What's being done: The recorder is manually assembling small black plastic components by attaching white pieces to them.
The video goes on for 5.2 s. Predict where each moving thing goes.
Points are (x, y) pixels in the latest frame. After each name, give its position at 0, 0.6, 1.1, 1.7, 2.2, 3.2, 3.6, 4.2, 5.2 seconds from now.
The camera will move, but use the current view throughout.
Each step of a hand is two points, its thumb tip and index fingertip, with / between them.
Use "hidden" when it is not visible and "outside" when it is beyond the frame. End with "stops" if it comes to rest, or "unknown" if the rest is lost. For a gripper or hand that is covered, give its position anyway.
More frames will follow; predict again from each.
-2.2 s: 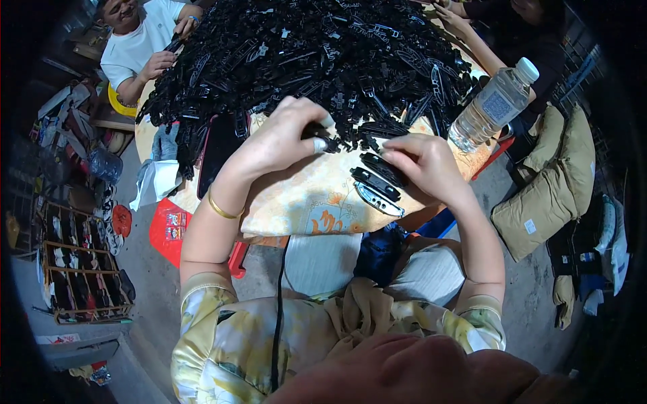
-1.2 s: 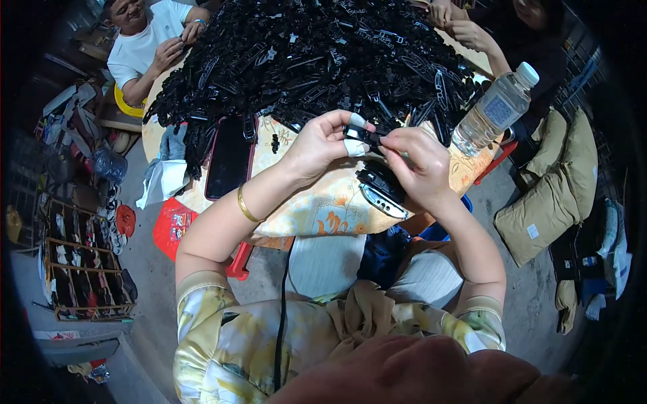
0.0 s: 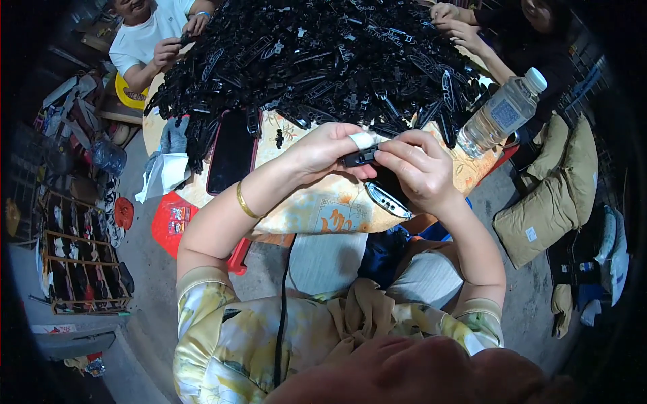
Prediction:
black plastic clip: (364, 156) (378, 154) (384, 174) (364, 167) stops
black plastic clip: hidden hidden hidden (365, 134) (358, 126) (367, 135) (370, 129) (365, 157) (384, 165)
left hand: (369, 141)/(376, 147) (371, 162)/(378, 139) (378, 182)/(390, 164) (379, 148)/(382, 146) (369, 135)/(369, 123) (374, 144)/(379, 123) (368, 123)/(380, 118) (373, 142)/(381, 148) (376, 167)/(378, 155)
right hand: (391, 165)/(382, 153) (386, 164)/(392, 144) (407, 144)/(412, 132) (387, 159)/(392, 143) (417, 138)/(420, 129) (392, 149)/(386, 140) (405, 138)/(404, 126) (394, 164)/(383, 153) (391, 126)/(396, 104)

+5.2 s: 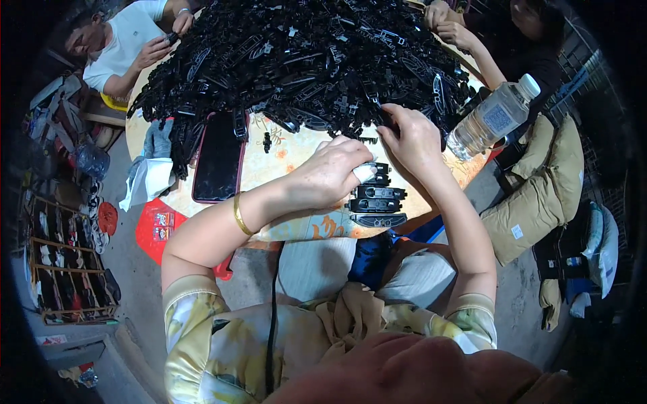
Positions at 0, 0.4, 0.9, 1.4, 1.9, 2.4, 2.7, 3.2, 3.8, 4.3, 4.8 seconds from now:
black plastic clip: hidden (354, 115) (351, 119) (366, 133) (366, 130) (360, 155) (376, 149) (371, 152) (373, 180) stops
black plastic clip: hidden hidden hidden hidden hidden hidden hidden hidden (310, 121) (349, 135) (362, 133)
left hand: (367, 171)/(369, 158) (354, 122)/(361, 112) (354, 128)/(353, 113) (362, 143)/(364, 121) (364, 138)/(365, 116) (359, 133)/(370, 137) (363, 149)/(371, 150) (359, 160)/(369, 138) (290, 127)/(295, 118) (352, 128)/(342, 114) (363, 145)/(358, 121)
right hand: (382, 128)/(388, 106) (372, 131)/(370, 116) (385, 140)/(390, 135) (387, 148)/(387, 140) (387, 149)/(387, 141) (387, 166)/(379, 153) (389, 168)/(382, 154) (380, 162)/(384, 137) (372, 131)/(378, 123) (384, 145)/(382, 136) (382, 148)/(384, 140)

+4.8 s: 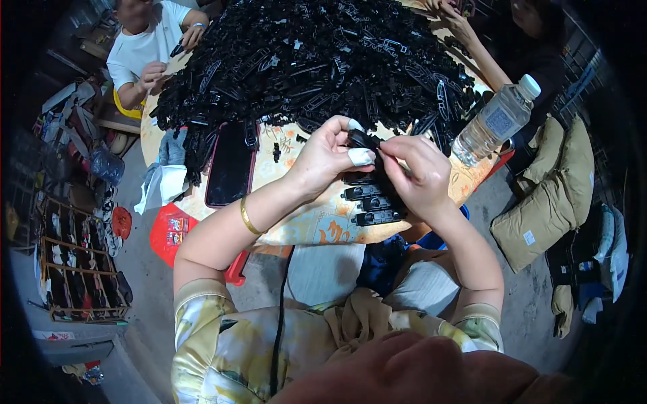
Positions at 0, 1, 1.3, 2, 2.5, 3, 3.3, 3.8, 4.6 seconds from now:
black plastic clip: (366, 141) (375, 134) (381, 162) (392, 188) stops
black plastic clip: hidden hidden hidden (343, 125) (363, 140) (360, 142) (359, 146) (381, 159) (386, 176)
left hand: (367, 152)/(362, 130) (360, 139)/(347, 98) (311, 138)/(322, 119) (351, 138)/(349, 119) (364, 153)/(369, 133) (364, 149)/(367, 127) (366, 160)/(367, 129) (265, 165)/(262, 122) (333, 139)/(344, 125)
right hand: (386, 155)/(386, 147) (392, 149)/(392, 134) (398, 165)/(394, 156) (385, 143)/(389, 132) (383, 153)/(386, 147) (377, 154)/(377, 140) (371, 161)/(373, 142) (376, 170)/(383, 154) (401, 141)/(409, 141)

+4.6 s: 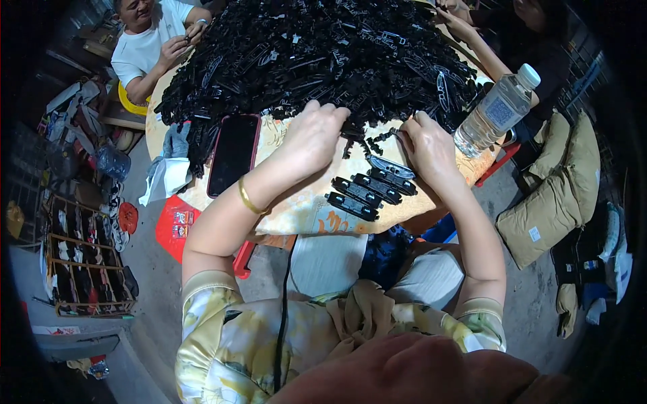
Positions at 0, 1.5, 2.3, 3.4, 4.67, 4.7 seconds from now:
black plastic clip: (350, 128) (366, 120) (376, 162) hidden hidden hidden
black plastic clip: hidden hidden (334, 106) (347, 119) (377, 137) (380, 139)
left hand: (334, 131)/(344, 117) (372, 132)/(375, 112) (336, 113)/(340, 94) (345, 105)/(354, 104) (379, 145)/(382, 123) (379, 142)/(382, 121)
right hand: (402, 132)/(410, 133) (391, 143)/(386, 132) (386, 176)/(384, 161) (428, 202)/(427, 186) (398, 157)/(398, 149) (401, 154)/(401, 146)

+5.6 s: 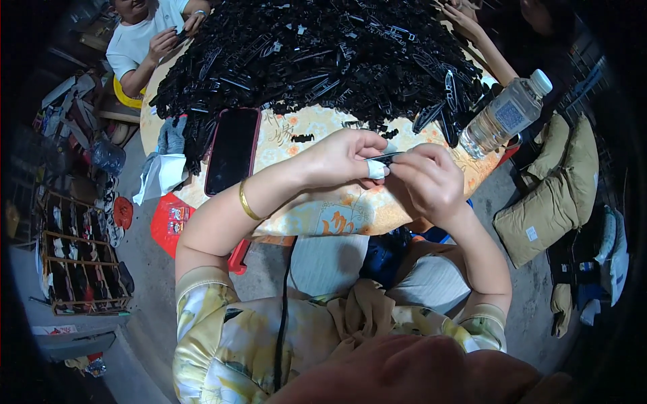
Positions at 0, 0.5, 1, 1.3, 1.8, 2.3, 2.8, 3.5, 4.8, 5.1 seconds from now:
black plastic clip: (386, 158) (395, 170) (392, 204) (392, 204) (392, 204) (386, 205) (390, 187) (390, 187) (390, 187) hidden
black plastic clip: hidden hidden hidden hidden hidden (346, 103) (380, 119) (385, 133) (390, 208) (390, 208)
left hand: (386, 168)/(393, 156) (377, 179)/(394, 161) (311, 99)/(308, 68) (324, 109)/(308, 79) (343, 126)/(332, 92) (348, 114)/(346, 88) (367, 124)/(373, 104) (385, 144)/(384, 121) (361, 126)/(355, 108) (363, 120)/(357, 100)
right hand: (403, 177)/(398, 158) (398, 182)/(403, 164) (370, 163)/(369, 137) (377, 157)/(377, 146) (390, 160)/(393, 151) (380, 188)/(379, 177) (411, 143)/(414, 132) (412, 150)/(414, 137) (401, 175)/(401, 163) (392, 164)/(396, 158)

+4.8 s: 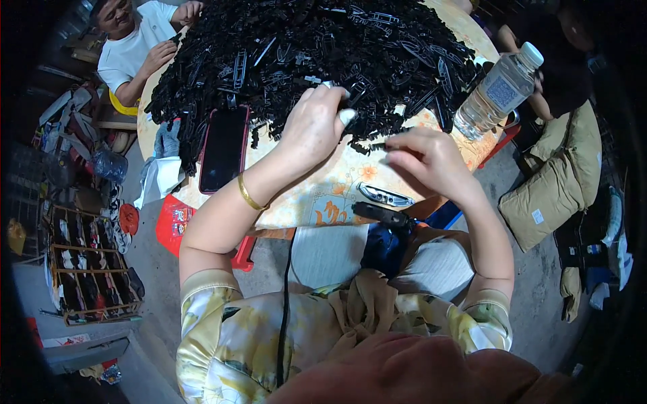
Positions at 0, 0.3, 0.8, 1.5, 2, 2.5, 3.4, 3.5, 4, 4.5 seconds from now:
black plastic clip: (353, 97) (352, 97) (372, 111) (376, 118) (367, 152) (379, 143) (381, 179) stops
black plastic clip: hidden hidden hidden hidden hidden hidden hidden hidden (325, 80) (372, 117)
left hand: (350, 115)/(343, 97) (353, 109)/(345, 90) (367, 118)/(372, 98) (378, 123)/(382, 104) (373, 138)/(379, 142) (377, 157)/(385, 139) (318, 111)/(319, 100) (321, 110)/(319, 96) (319, 89)/(317, 71) (365, 125)/(364, 103)
right hand: (394, 161)/(394, 149) (385, 151)/(388, 144) (403, 126)/(407, 118) (402, 132)/(405, 123) (397, 161)/(386, 148) (393, 158)/(395, 131) (406, 149)/(413, 136) (407, 149)/(413, 139) (412, 145)/(420, 140) (423, 124)/(429, 119)

